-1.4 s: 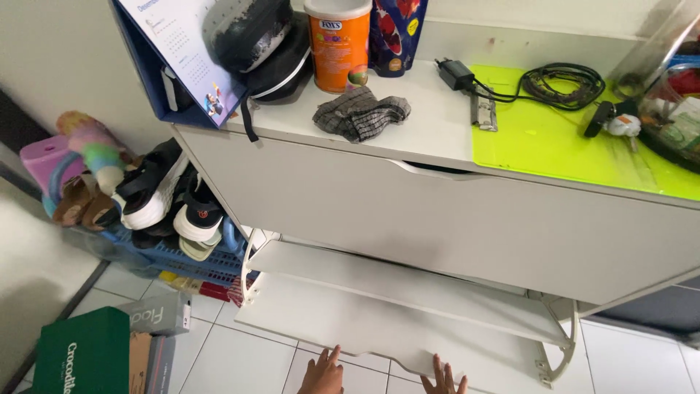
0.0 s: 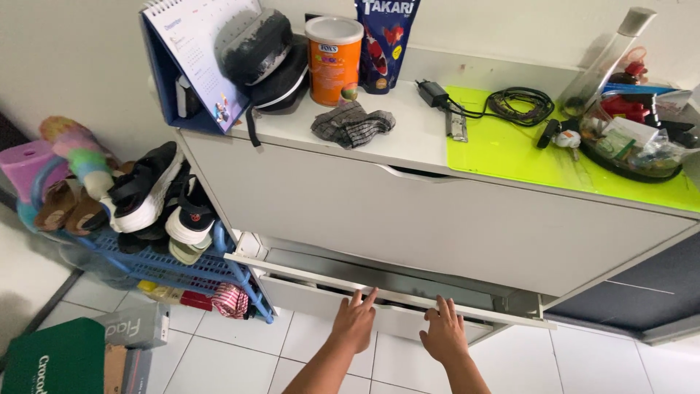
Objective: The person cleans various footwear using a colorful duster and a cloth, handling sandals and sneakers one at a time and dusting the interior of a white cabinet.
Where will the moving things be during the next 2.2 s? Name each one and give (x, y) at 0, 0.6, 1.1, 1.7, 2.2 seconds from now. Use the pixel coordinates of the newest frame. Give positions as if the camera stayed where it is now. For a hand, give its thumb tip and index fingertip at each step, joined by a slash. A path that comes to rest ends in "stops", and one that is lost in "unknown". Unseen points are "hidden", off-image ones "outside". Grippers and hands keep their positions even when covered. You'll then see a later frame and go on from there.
white tilt-out shoe cabinet drawer: (385, 303) (391, 286) (385, 286) stops
left hand: (357, 329)/(366, 315) (381, 317)/(377, 311) (372, 330)/(366, 319) (331, 360)/(329, 349) (320, 379)/(323, 365)
right hand: (423, 334)/(428, 318) (417, 346)/(418, 332) (415, 355)/(417, 345) (400, 380)/(408, 351) (392, 390)/(401, 359)

